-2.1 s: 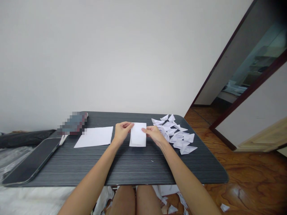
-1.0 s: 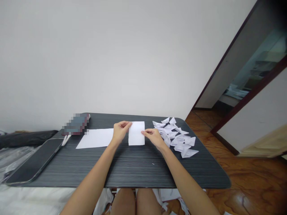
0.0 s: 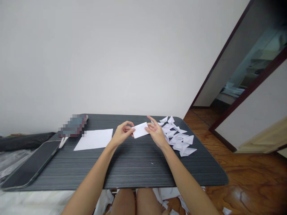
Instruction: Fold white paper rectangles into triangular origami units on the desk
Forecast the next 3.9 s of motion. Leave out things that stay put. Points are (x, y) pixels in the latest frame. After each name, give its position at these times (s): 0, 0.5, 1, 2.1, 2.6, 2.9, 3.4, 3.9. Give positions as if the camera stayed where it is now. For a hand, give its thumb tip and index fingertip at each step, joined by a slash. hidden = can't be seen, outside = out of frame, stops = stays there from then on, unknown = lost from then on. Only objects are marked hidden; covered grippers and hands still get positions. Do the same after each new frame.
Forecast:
white paper for origami: (140, 130) (139, 135) (139, 136) (139, 139) (144, 134) (144, 132) (135, 140) (139, 134)
left hand: (135, 130)/(135, 128) (137, 130)/(139, 129) (137, 131)/(138, 131) (137, 130)/(136, 136) (144, 135)/(141, 137) (142, 134)/(139, 137) (134, 128)/(136, 131) (133, 128)/(135, 127)
right hand: (146, 128)/(146, 119) (141, 133)/(140, 125) (142, 132)/(141, 131) (143, 131)/(142, 135) (148, 126)/(147, 130) (148, 125)/(148, 130) (138, 132)/(138, 137) (144, 128)/(143, 132)

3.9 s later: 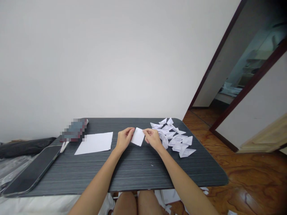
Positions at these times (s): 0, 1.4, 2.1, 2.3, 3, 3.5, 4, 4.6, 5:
white paper for origami: (138, 137) (142, 136) (142, 137) (142, 137) (143, 138) (143, 140) (143, 137) (142, 135) (140, 131)
left hand: (133, 130)/(134, 130) (139, 132)/(139, 134) (136, 132)/(138, 136) (137, 132)/(139, 136) (138, 133)/(139, 136) (139, 135)/(139, 139) (139, 135)/(140, 136) (141, 136)/(142, 132) (136, 132)/(136, 126)
right hand: (143, 130)/(143, 135) (142, 133)/(138, 130) (143, 136)/(137, 135) (143, 136)/(137, 136) (142, 135)/(140, 134) (140, 139)/(142, 138) (141, 137)/(146, 127) (143, 133)/(143, 135) (144, 132)/(142, 132)

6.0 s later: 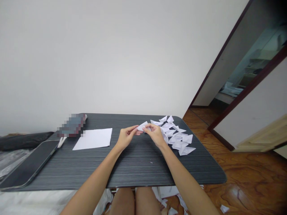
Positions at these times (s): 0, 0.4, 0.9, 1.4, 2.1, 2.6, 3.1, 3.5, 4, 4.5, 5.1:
white paper for origami: (143, 127) (142, 128) (143, 128) (143, 128) (141, 128) (135, 127) (136, 131) (137, 131) (137, 131) (136, 130) (137, 132)
left hand: (139, 129)/(140, 126) (138, 129)/(140, 127) (139, 130)/(139, 132) (140, 130)/(140, 134) (140, 131)/(139, 136) (132, 124)/(136, 126) (134, 127)/(135, 125) (135, 127)/(135, 126) (136, 128)/(135, 127) (136, 127)/(135, 124) (139, 131)/(137, 126)
right hand: (143, 128)/(144, 129) (144, 129)/(146, 130) (143, 129)/(145, 126) (142, 129)/(142, 130) (142, 131)/(140, 132) (141, 130)/(137, 125) (141, 136)/(136, 123) (140, 137)/(137, 123) (140, 138)/(138, 123) (138, 135)/(136, 125) (138, 133)/(139, 130)

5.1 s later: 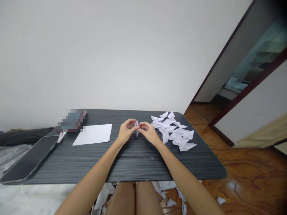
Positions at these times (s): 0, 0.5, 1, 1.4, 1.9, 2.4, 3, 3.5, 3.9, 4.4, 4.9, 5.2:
white paper for origami: (137, 128) (138, 133) (139, 137) (139, 135) (137, 134) (137, 135) (136, 135) (137, 135) (137, 134) (135, 130) (137, 133) (137, 133)
left hand: (139, 127)/(137, 122) (137, 127)/(138, 125) (140, 143)/(140, 136) (139, 137)/(139, 136) (135, 139)/(139, 138) (131, 132)/(129, 135) (132, 135)/(138, 136) (134, 137)/(133, 139) (134, 134)/(133, 131) (132, 130)/(132, 131) (132, 134)/(133, 135) (132, 133)/(133, 133)
right hand: (138, 129)/(139, 126) (140, 130)/(141, 127) (140, 135)/(139, 136) (140, 140)/(137, 136) (141, 137)/(137, 137) (143, 133)/(142, 135) (142, 134)/(138, 133) (143, 137)/(142, 137) (139, 134)/(140, 130) (140, 130)/(139, 131) (142, 133)/(139, 133) (142, 133)/(137, 133)

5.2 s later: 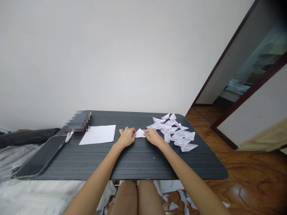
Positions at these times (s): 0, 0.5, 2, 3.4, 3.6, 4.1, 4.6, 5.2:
white paper for origami: (140, 134) (138, 134) (140, 131) (141, 125) (140, 125) (140, 121) (144, 124) (142, 123)
left hand: (135, 134)/(136, 134) (132, 133)/(133, 133) (139, 133)/(135, 134) (140, 125)/(142, 120) (138, 123)/(141, 119) (140, 122)/(137, 114) (137, 124)/(142, 118) (140, 124)/(140, 119)
right hand: (144, 134)/(140, 134) (148, 133)/(143, 129) (150, 136)/(149, 135) (143, 123)/(140, 125) (144, 123)/(139, 119) (143, 122)/(143, 114) (140, 125)/(138, 125) (142, 129)/(139, 124)

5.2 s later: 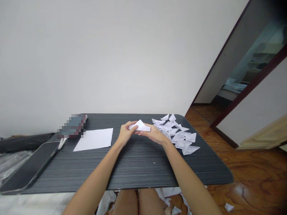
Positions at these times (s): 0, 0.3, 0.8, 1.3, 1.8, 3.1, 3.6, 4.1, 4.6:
left hand: (138, 127)/(138, 122) (136, 124)/(136, 120) (134, 123)/(137, 123) (139, 128)/(140, 125) (137, 127)/(138, 128) (133, 126)/(136, 125) (135, 124)/(134, 122) (136, 125)/(136, 123) (140, 127)/(138, 124)
right hand: (141, 132)/(137, 127) (146, 124)/(143, 122) (147, 123)/(144, 123) (147, 124)/(145, 122) (153, 118)/(147, 122) (151, 126)/(148, 125) (148, 123)/(149, 121) (146, 125)/(146, 122) (144, 127)/(145, 124)

